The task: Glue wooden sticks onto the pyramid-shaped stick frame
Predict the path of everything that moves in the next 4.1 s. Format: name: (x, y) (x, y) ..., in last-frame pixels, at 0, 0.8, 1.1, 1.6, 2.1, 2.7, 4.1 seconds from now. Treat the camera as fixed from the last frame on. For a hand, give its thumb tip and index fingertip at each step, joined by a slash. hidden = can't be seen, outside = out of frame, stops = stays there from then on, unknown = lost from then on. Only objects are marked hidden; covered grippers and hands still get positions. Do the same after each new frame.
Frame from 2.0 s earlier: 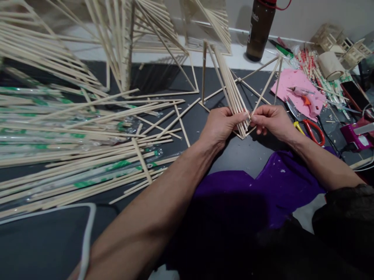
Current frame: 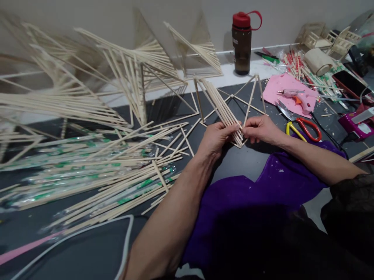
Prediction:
pyramid-shaped stick frame: (229, 109) (231, 116) (234, 119) (234, 120) (231, 119) (233, 121) (239, 124)
left hand: (244, 127)/(239, 125) (232, 124)/(229, 118) (232, 124)/(230, 119) (237, 132)/(234, 126) (236, 135)/(232, 130) (237, 138)/(232, 133) (234, 140)/(229, 140)
right hand: (241, 132)/(244, 136) (255, 151)/(259, 152) (363, 69)/(341, 91) (243, 146)/(238, 143) (236, 143)/(236, 145) (295, 50)/(295, 57) (226, 94)/(232, 100)

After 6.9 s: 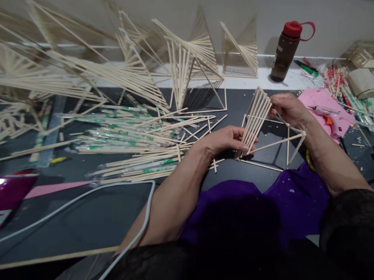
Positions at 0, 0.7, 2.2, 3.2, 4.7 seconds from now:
left hand: (250, 152)/(255, 142) (257, 155)/(257, 148) stops

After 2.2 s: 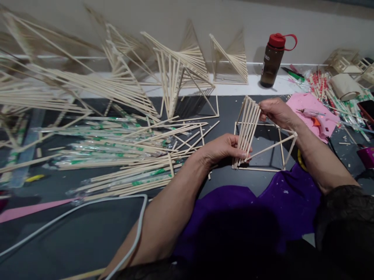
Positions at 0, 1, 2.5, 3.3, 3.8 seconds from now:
right hand: (257, 103)/(260, 115) (258, 107)/(259, 113) (262, 109)/(260, 112) (259, 106)/(264, 114) (258, 101)/(264, 113)

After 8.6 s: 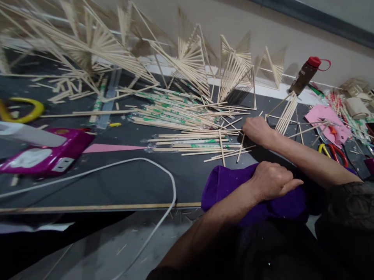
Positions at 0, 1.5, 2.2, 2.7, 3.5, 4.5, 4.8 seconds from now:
single wooden stick: (241, 147) (313, 106) (292, 120) (289, 121) stops
left hand: (304, 184)/(285, 185) (284, 124)/(275, 121) (284, 136)/(281, 133) (284, 138)/(281, 134) (284, 140)/(280, 136) stops
right hand: (250, 127)/(249, 132) (322, 83)/(323, 82) (294, 102)/(295, 102) (293, 104)/(293, 104) (293, 104)/(290, 105) (289, 106)/(287, 107) (290, 106)/(287, 107)

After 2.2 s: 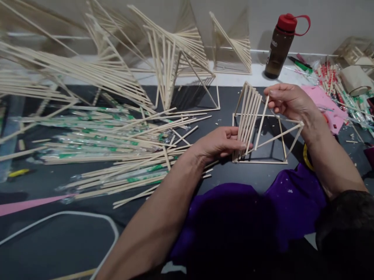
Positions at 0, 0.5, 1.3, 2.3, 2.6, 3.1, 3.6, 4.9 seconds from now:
left hand: (250, 149)/(251, 140) (251, 152)/(250, 143) (253, 153)/(250, 145) (253, 153)/(248, 145) (253, 151)/(249, 146) (253, 153)/(250, 145) (257, 153)/(250, 146) (258, 154)/(251, 146)
right hand: (264, 93)/(266, 93) (262, 97)/(263, 97) (264, 96)/(260, 98) (259, 99)/(257, 101) stops

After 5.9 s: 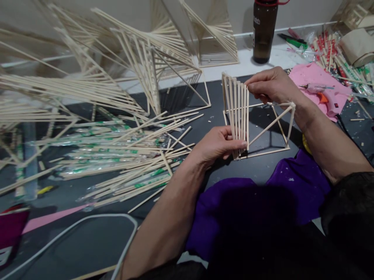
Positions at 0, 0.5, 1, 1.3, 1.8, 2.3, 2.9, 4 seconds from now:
pyramid-shaped stick frame: (255, 119) (254, 119) (253, 121) (252, 123) (250, 125) (251, 125) (250, 125) (255, 123)
right hand: (246, 88)/(243, 90) (247, 88)/(241, 90) (246, 88)/(242, 91) (248, 88)/(243, 90) (248, 89)/(241, 88) (248, 91)/(242, 88) (247, 91)/(243, 89) (293, 39)/(291, 42)

